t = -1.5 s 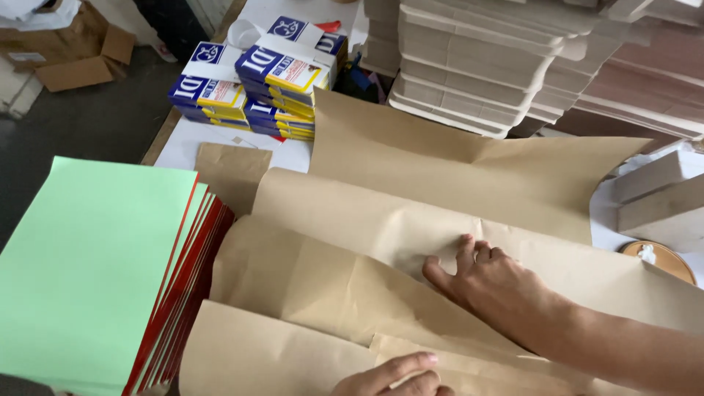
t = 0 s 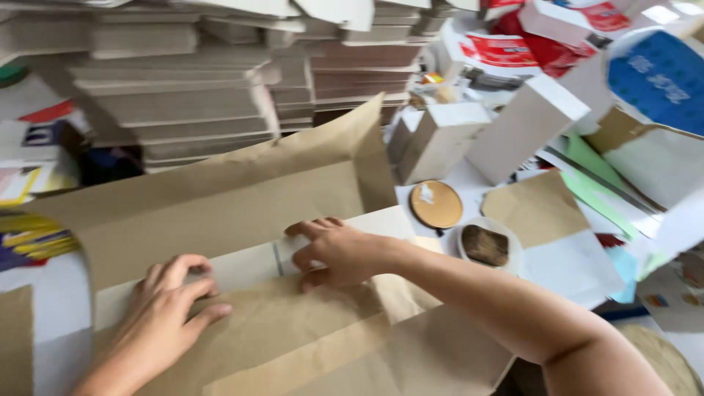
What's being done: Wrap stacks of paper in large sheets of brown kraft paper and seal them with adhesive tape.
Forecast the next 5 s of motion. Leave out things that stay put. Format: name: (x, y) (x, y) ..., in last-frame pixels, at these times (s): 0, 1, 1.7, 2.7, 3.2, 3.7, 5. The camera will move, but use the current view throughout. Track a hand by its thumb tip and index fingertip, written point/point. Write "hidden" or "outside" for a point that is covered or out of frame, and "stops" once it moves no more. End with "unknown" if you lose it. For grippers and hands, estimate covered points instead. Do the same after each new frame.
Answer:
brown kraft paper wrapping sheet: (280, 308) (270, 314) (265, 315) (287, 302) (290, 303) (295, 302) (291, 328)
left hand: (229, 311)/(211, 293) (245, 292)/(237, 287) (285, 242)/(277, 237) (283, 232)/(282, 231) (283, 229)/(283, 227) (292, 234)/(291, 223) (300, 281)/(293, 264)
right hand: (307, 293)/(307, 277) (308, 290)/(308, 276) (300, 282)/(303, 267) (299, 261)/(304, 253) (297, 256)/(304, 246) (296, 250)/(309, 244) (295, 250)/(317, 263)

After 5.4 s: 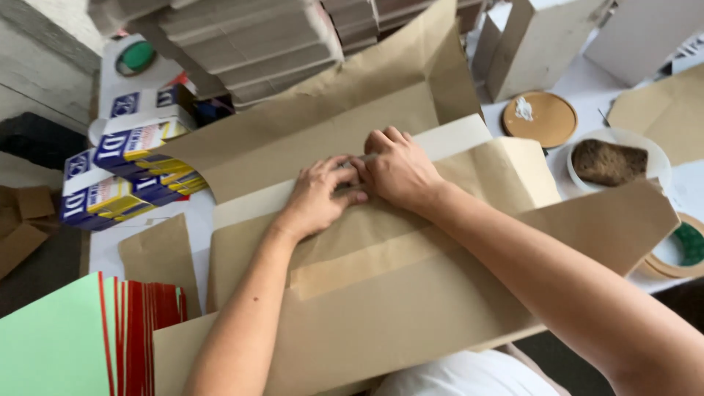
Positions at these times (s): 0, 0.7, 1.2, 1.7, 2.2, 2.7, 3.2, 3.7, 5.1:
brown kraft paper wrapping sheet: (357, 236) (367, 227) (365, 237) (370, 238) (389, 230) (384, 228) (376, 226) (358, 230) (373, 221)
left hand: (367, 197)/(360, 181) (367, 190)/(355, 180) (367, 200)/(348, 192) (374, 196)/(360, 187) (368, 189)/(356, 183) (362, 186)/(352, 180) (361, 182)/(348, 175) (359, 185)/(347, 179) (364, 198)/(350, 192)
right hand: (355, 166)/(362, 167) (356, 158)/(372, 161) (394, 384)/(375, 374) (388, 345)/(370, 351) (426, 353)/(408, 360) (419, 352)/(405, 284) (378, 282)/(380, 211) (365, 250)/(373, 182) (417, 139)/(429, 135)

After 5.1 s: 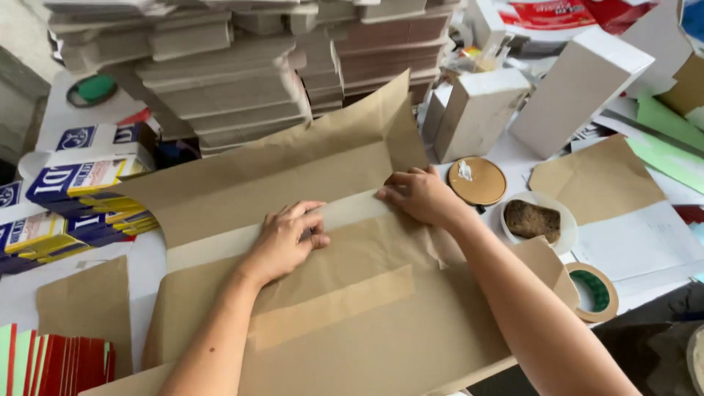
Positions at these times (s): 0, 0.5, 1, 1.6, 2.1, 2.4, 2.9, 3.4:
right hand: (379, 194)/(390, 189) (383, 198)/(388, 187) (402, 187)/(435, 177) (403, 191)/(431, 202) (370, 201)/(377, 174) (334, 244)/(345, 229) (332, 242)/(343, 231) (330, 244)/(340, 233)

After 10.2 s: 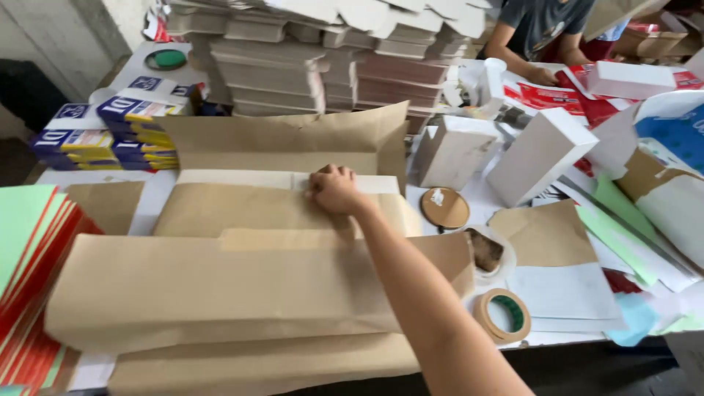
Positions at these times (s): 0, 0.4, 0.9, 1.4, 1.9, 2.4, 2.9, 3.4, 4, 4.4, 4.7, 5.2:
brown kraft paper wrapping sheet: (280, 220) (292, 221) (288, 226) (291, 226) (295, 221) (291, 217) (285, 225) (279, 231) (282, 226) (281, 234) (286, 236) (279, 229)
left hand: (71, 395)/(77, 376) (256, 281)/(253, 252) (285, 192)/(286, 170) (290, 206)/(284, 183) (283, 207)/(276, 193) (283, 194)/(282, 184) (286, 197)/(286, 189) (281, 205)/(282, 194) (281, 195)/(284, 190) (281, 202)/(283, 195) (283, 204)/(286, 195) (284, 312)/(303, 289)
right hand: (309, 194)/(309, 183) (319, 192)/(319, 181) (310, 202)/(314, 191) (314, 202)/(321, 197) (315, 203)/(319, 196) (315, 200)/(320, 194) (300, 199)/(306, 191) (297, 204)/(301, 193) (296, 204)/(305, 196) (295, 205)/(303, 195) (297, 210)/(302, 200) (301, 205)/(306, 199)

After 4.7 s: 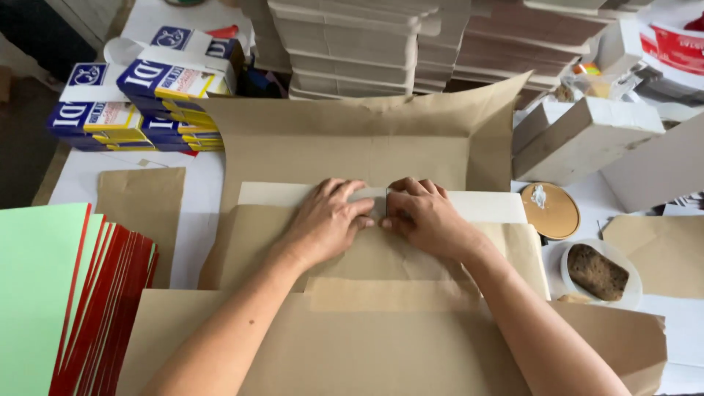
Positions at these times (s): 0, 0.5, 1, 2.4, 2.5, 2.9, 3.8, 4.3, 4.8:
brown kraft paper wrapping sheet: (374, 264) (368, 259) (358, 259) (366, 251) (356, 251) (339, 249) (367, 249) (362, 241) (352, 249)
large brown kraft paper sheet: (363, 121) (363, 121) (363, 121) (363, 141) (358, 131) (331, 194) (362, 204) (324, 160) (324, 160)
left hand: (369, 222)/(370, 208) (400, 391)/(416, 354) (386, 337)/(395, 275) (407, 300)/(396, 240) (407, 303)/(394, 241) (415, 304)/(397, 249) (396, 289)/(381, 287) (404, 297)/(376, 247) (405, 299)/(374, 247)
right hand: (385, 229)/(390, 213) (388, 219)/(392, 208) (377, 216)/(384, 206) (374, 121)/(381, 110) (376, 114)/(384, 95) (382, 217)/(394, 210) (385, 268)/(376, 248) (394, 235)/(384, 217) (394, 249)/(370, 213)

